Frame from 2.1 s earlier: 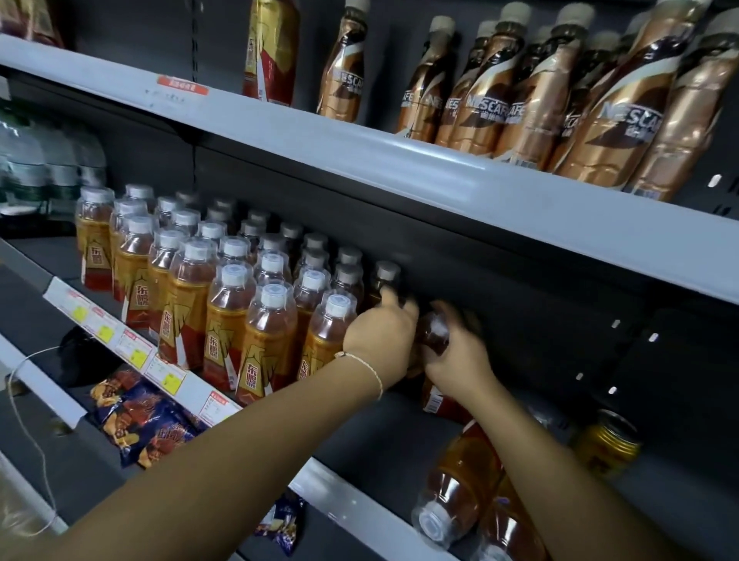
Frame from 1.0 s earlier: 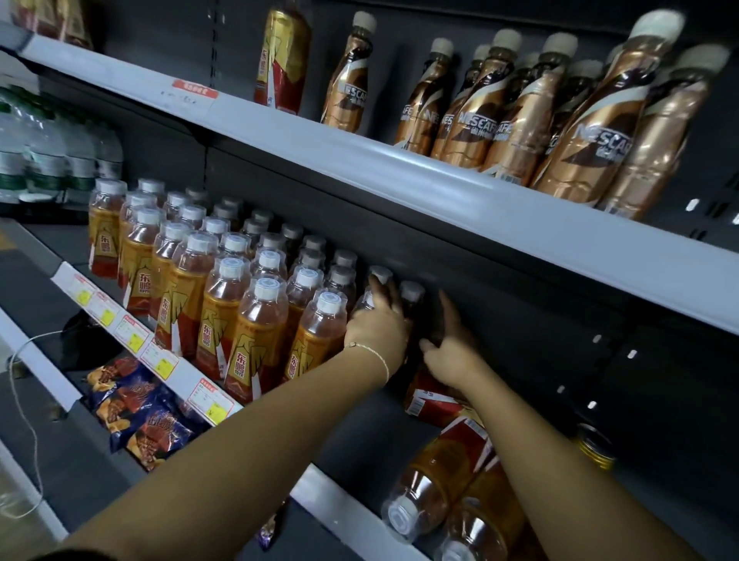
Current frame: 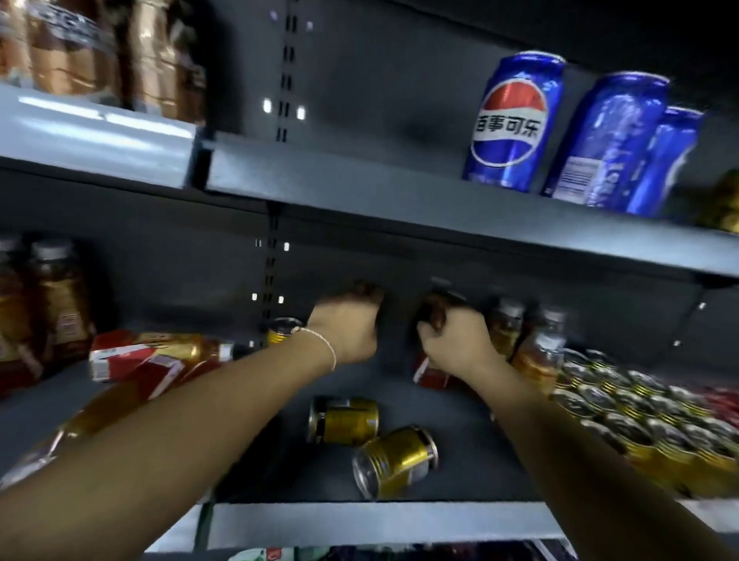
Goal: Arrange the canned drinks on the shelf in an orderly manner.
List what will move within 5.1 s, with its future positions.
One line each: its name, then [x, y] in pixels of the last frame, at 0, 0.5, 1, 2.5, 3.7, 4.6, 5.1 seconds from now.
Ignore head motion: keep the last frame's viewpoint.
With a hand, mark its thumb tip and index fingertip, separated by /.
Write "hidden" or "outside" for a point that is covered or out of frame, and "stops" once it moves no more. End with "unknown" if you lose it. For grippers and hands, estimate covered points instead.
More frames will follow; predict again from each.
amber drink bottle with white cap: [434, 353] [443, 352] [442, 356] outside outside outside outside
amber drink bottle with white cap: [539, 356] [533, 396] [531, 389] outside [43, 324] [41, 312] [41, 312]
left hand: [370, 324]/[377, 291] [454, 340]/[470, 293] [451, 344]/[454, 318] outside outside [233, 338]/[232, 323] [446, 342]/[452, 310]
right hand: [420, 324]/[423, 315] [516, 357]/[525, 331] [514, 370]/[532, 330] [4, 339]/[14, 262] [45, 311]/[62, 256] [261, 341]/[255, 343] [488, 336]/[487, 334]

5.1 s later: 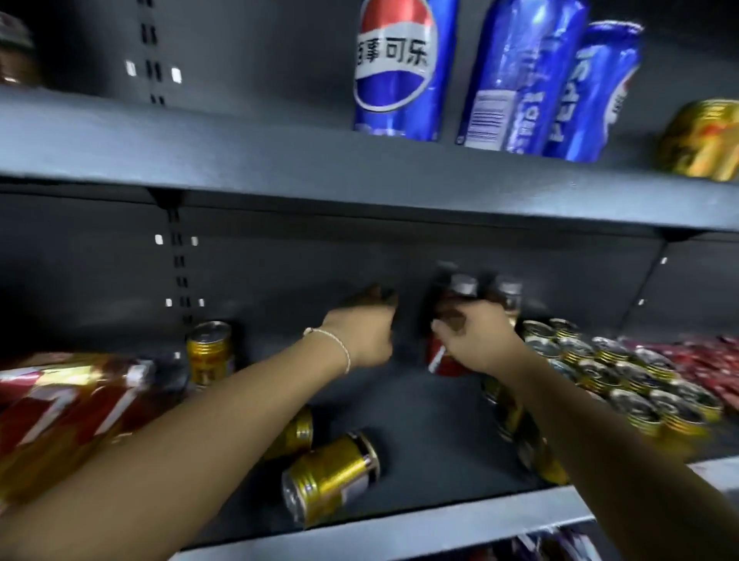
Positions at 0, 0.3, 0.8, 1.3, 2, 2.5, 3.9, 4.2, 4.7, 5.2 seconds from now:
amber drink bottle with white cap: [450, 330] [456, 329] [451, 333] [407, 338] [184, 337] outside outside outside outside outside
amber drink bottle with white cap: [505, 303] [492, 329] [486, 327] [460, 333] [270, 310] outside outside outside outside outside
left hand: [389, 332]/[396, 295] [456, 318]/[473, 274] [465, 321]/[474, 274] [405, 333]/[409, 287] [182, 308]/[191, 251] outside outside outside outside [23, 394]/[33, 358]
right hand: [436, 320]/[436, 317] [501, 316]/[501, 303] [486, 312]/[504, 269] [452, 301]/[464, 285] [240, 294]/[258, 253] outside outside outside outside [90, 367]/[109, 340]

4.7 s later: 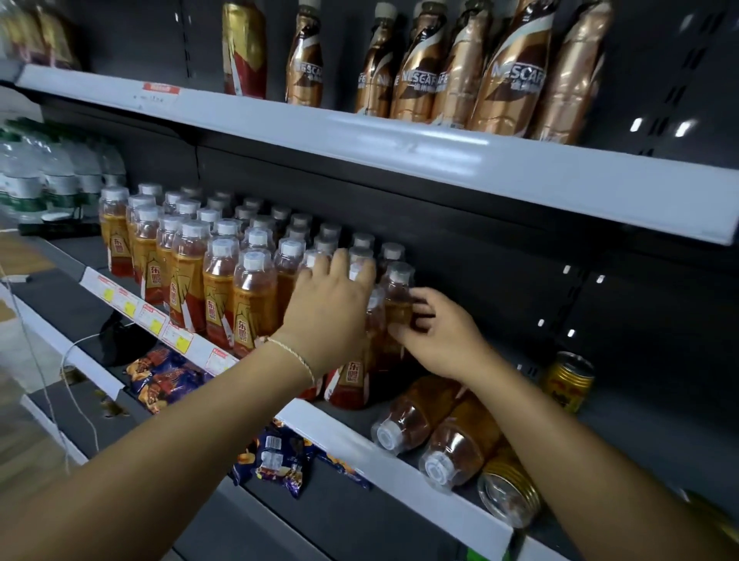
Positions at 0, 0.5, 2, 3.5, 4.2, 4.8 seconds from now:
amber drink bottle with white cap: [358, 356] [355, 340] stops
amber drink bottle with white cap: [468, 356] [472, 356] [427, 290] [428, 279] stops
amber drink bottle with white cap: [416, 411] [416, 411] [416, 411] [457, 358] [461, 315] [458, 320]
amber drink bottle with white cap: [464, 437] [464, 437] [464, 437] [464, 437] [464, 437] [476, 421]
left hand: [357, 312]/[368, 250] [462, 362]/[459, 336] [440, 345]/[426, 308] [460, 326]/[458, 334] [439, 356]/[452, 344] [473, 425]/[469, 398]
right hand: [384, 325]/[403, 289] [481, 355]/[486, 337] [442, 279]/[437, 257] [453, 395]/[455, 344] [446, 314]/[462, 315] [459, 326]/[485, 326]

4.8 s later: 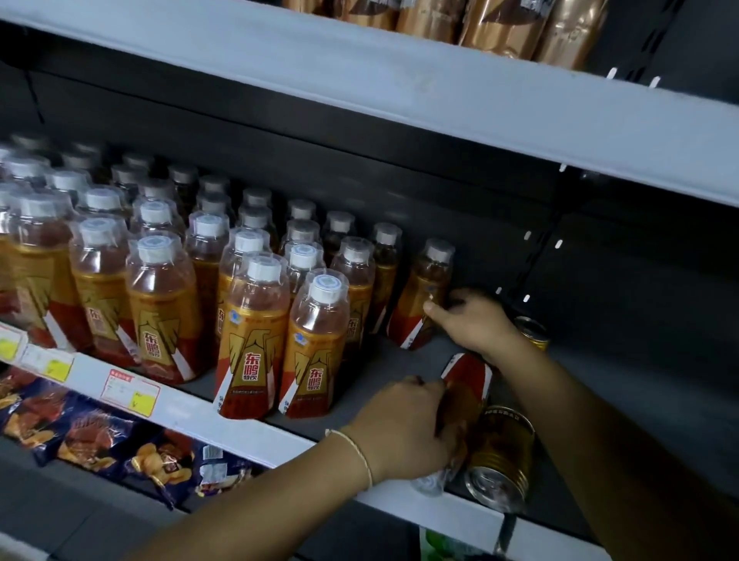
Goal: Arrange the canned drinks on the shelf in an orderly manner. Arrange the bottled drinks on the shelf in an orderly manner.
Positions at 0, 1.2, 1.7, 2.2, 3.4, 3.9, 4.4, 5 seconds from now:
amber drink bottle with white cap: [457, 411] [426, 339] [410, 301] [400, 314] stops
gold drink can: [500, 457] [500, 457] [500, 457] [500, 457] [565, 399] [583, 401] stops
gold drink can: hidden [650, 464] [650, 464] [650, 464] [650, 464] [651, 466] [678, 439] [684, 439]
left hand: [459, 419]/[447, 386] [445, 301]/[414, 266] [406, 328]/[402, 273] [463, 411]/[463, 390] [581, 400]/[572, 355] [629, 443]/[612, 440] [644, 462]/[632, 417] outside/[692, 517]
right hand: [422, 303]/[445, 298] [409, 355]/[426, 325] [399, 330]/[403, 319] [446, 344]/[451, 334] [630, 417]/[602, 399] [633, 483]/[607, 423] [662, 450]/[664, 395] [679, 421]/[700, 403]

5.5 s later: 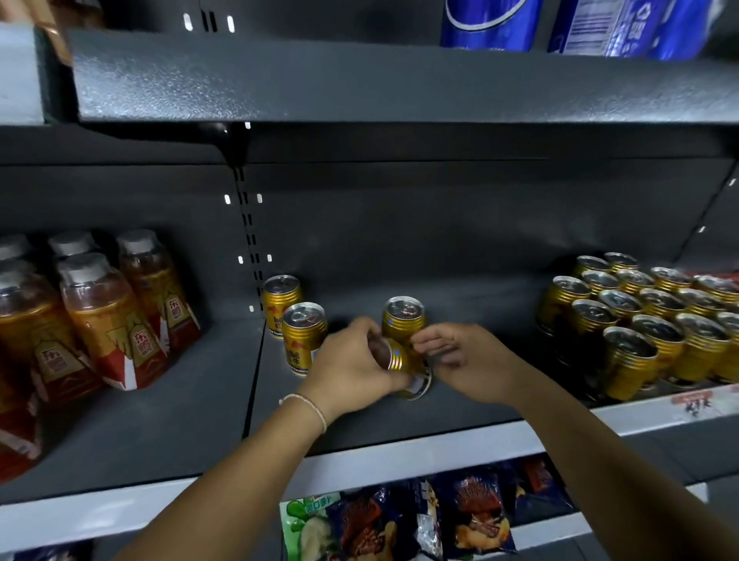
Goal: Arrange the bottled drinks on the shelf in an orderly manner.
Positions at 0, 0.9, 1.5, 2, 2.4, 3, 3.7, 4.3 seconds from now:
gold drink can: [304, 338] [304, 338] [283, 332] [285, 328] [275, 321] stops
gold drink can: [403, 367] [398, 347] [401, 355] [401, 355] [401, 355] [400, 356] [284, 368] [283, 361]
left hand: [420, 382]/[388, 334] [270, 320]/[275, 312] [244, 340]/[260, 326] [247, 332]/[262, 324] [236, 332]/[246, 322] [345, 357]/[361, 335] [254, 339]/[272, 345] [248, 339]/[263, 354]
right hand: [433, 374]/[413, 346] [364, 382]/[366, 368] [273, 365]/[295, 324] [281, 358]/[293, 313] [296, 323]/[300, 292] [376, 362]/[402, 328] [272, 395]/[290, 340] [275, 391]/[294, 339]

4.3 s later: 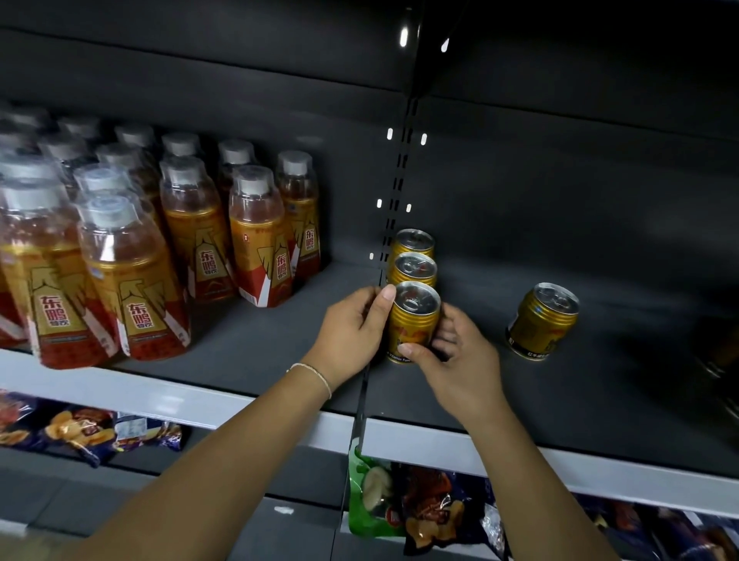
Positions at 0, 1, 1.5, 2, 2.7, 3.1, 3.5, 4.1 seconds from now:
gold drink can: [543, 320] [532, 349] [437, 376] [413, 372] [409, 368] [409, 369] [416, 365] [416, 365]
left hand: [392, 290]/[393, 308] [487, 342]/[489, 344] [413, 330]/[405, 367] [395, 343]/[401, 352] [388, 338]/[395, 344] [387, 336]/[392, 337] [476, 393]/[480, 389] outside
right hand: [399, 350]/[426, 301] [500, 361]/[532, 333] [420, 412]/[447, 347] [403, 406]/[427, 357] [407, 402]/[426, 349] [410, 396]/[433, 342] [492, 361]/[478, 360] outside

